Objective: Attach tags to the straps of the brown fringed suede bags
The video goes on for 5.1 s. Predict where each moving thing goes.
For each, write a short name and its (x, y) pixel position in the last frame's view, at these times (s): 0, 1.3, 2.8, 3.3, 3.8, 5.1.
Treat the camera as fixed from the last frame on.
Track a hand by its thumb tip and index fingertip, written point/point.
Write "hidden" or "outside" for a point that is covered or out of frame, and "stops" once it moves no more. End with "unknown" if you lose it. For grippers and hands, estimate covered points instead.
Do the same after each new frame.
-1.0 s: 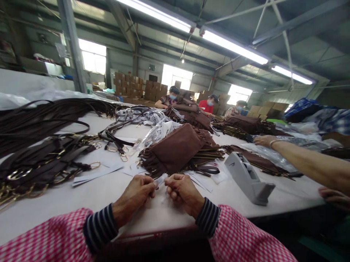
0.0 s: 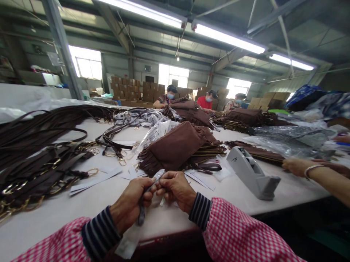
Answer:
brown fringed suede bag: (176, 146) (176, 146) (176, 146) (172, 148) (177, 151) (164, 148)
small clear plastic tag sleeve: (149, 191) (147, 180) (146, 175) (140, 185) hidden hidden
left hand: (156, 181)/(154, 185) (152, 181)/(154, 187) (150, 175)/(151, 173) (150, 152)/(149, 148) unknown
right hand: (158, 180)/(161, 182) (153, 177)/(152, 176) (164, 180)/(155, 166) (198, 146)/(202, 149) (195, 148)/(196, 139) (218, 155)/(214, 149)

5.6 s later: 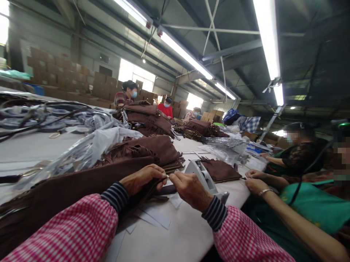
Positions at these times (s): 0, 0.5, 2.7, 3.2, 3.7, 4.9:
brown fringed suede bag: (82, 189) (83, 188) (105, 194) (70, 189) (135, 91) (136, 103)
brown fringed suede bag: (150, 148) (150, 148) (150, 148) (150, 148) (150, 148) (143, 154)
right hand: (173, 181)/(170, 184) (175, 163)/(174, 168) (150, 179)/(154, 172) (144, 165)/(143, 159) (177, 103)/(179, 104) (158, 167)/(155, 165)

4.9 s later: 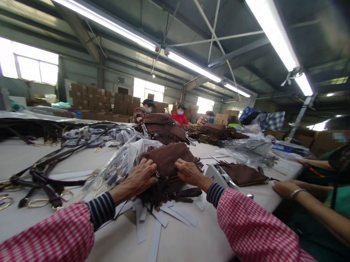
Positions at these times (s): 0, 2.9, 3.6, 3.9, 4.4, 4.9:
brown fringed suede bag: (167, 160) (146, 200) stops
small clear plastic tag sleeve: hidden (210, 200) outside outside outside outside
left hand: (156, 177)/(156, 177) (167, 238)/(167, 224) outside outside outside outside
right hand: (180, 172)/(177, 170) (211, 194)/(215, 198) outside outside outside outside

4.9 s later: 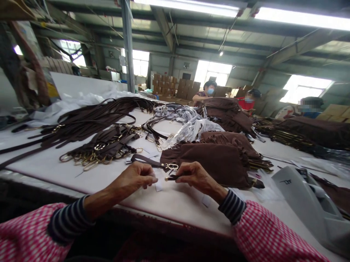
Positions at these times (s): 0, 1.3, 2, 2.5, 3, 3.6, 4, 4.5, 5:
small clear plastic tag sleeve: (157, 180) (167, 177) (175, 183) (174, 182) (174, 182) (172, 182) (175, 178) (172, 178) (178, 177)
left hand: (158, 179)/(153, 183) (168, 182)/(170, 182) (186, 177)/(182, 179) (185, 174)/(180, 179) (186, 177)/(181, 182) (185, 177)/(180, 176) (184, 176)/(181, 175) (183, 176)/(177, 179) (183, 171)/(176, 180)
right hand: (175, 181)/(177, 179) (175, 179)/(171, 179) (196, 174)/(191, 168) (186, 181)/(185, 180) (187, 180)/(184, 177) (186, 180)/(184, 177) (184, 182)/(185, 176) (182, 178)/(182, 182) (182, 178)/(182, 179)

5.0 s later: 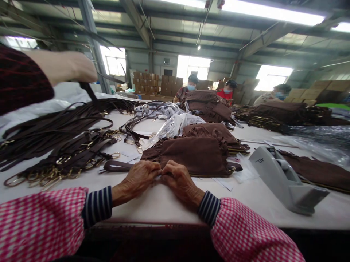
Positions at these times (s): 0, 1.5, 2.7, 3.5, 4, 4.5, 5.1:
small clear plastic tag sleeve: (159, 177) (157, 176) (152, 182) hidden hidden (149, 185) (149, 184)
left hand: (162, 170)/(156, 180) (160, 172)/(159, 171) unknown
right hand: (163, 177)/(163, 178) (164, 176)/(163, 177) (165, 179)/(164, 179) (321, 185)/(324, 187) (332, 195)/(337, 200) (309, 212)/(324, 223) (156, 175)/(163, 179)

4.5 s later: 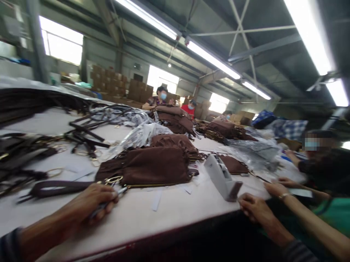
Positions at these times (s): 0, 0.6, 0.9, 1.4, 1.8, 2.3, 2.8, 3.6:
small clear plastic tag sleeve: (107, 204) (107, 203) (109, 200) (109, 201) (107, 203) (104, 201) (111, 189) (102, 196)
left hand: (121, 194)/(112, 206) (117, 196)/(116, 204) (117, 195)/(115, 204) (119, 192)/(115, 200) (120, 191)/(116, 200) (118, 191)/(116, 201) (112, 187)/(106, 200) (114, 186)/(112, 193)
right hand: (232, 197)/(239, 202) (117, 190)/(126, 194) (116, 192)/(123, 194) (119, 196)/(120, 198) (119, 196)/(124, 190) (118, 190)/(118, 192) (119, 189)/(113, 174) (125, 199)/(111, 192)

